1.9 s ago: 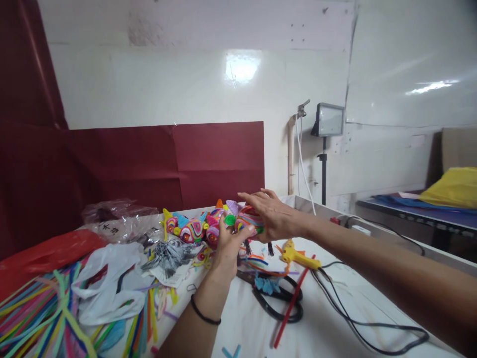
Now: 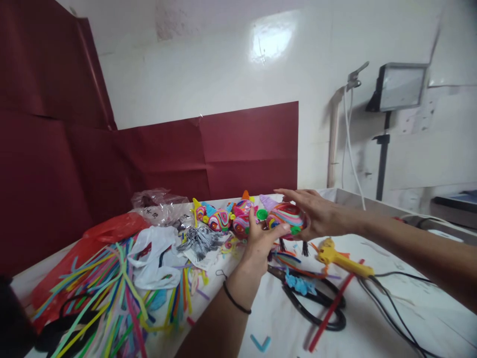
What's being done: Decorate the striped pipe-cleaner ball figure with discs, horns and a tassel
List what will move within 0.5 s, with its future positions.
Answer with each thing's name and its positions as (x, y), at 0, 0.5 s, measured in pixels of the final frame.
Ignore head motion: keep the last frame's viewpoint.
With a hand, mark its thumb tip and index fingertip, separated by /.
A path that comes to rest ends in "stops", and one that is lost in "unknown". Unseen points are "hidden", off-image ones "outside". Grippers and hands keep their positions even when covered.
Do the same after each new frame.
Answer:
striped pipe-cleaner ball figure with green discs: (285, 218) (306, 203)
left hand: (292, 225)/(256, 202) (276, 220)/(252, 207)
right hand: (291, 235)/(272, 193) (307, 216)/(294, 177)

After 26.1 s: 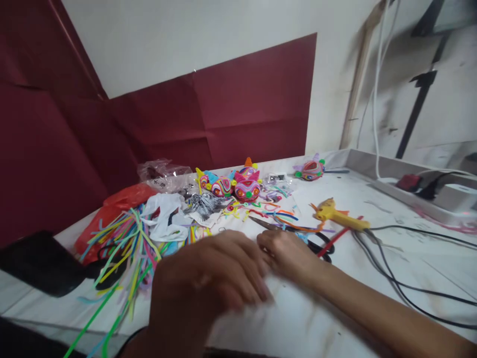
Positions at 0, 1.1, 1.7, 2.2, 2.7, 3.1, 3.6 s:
clear plastic ball shell: (278, 185) (272, 179) (261, 202) (270, 223) (257, 233) (255, 241) (267, 243)
left hand: (239, 269)/(251, 282) (300, 183)/(297, 179) (263, 207)/(261, 209) (257, 233)/(259, 237) unknown
right hand: (261, 249)/(265, 256) (248, 244)/(256, 252) (270, 208)/(275, 198) (256, 241)/(262, 214) (256, 259)/(260, 222) (252, 269)/(257, 229) (262, 231)/(264, 217)

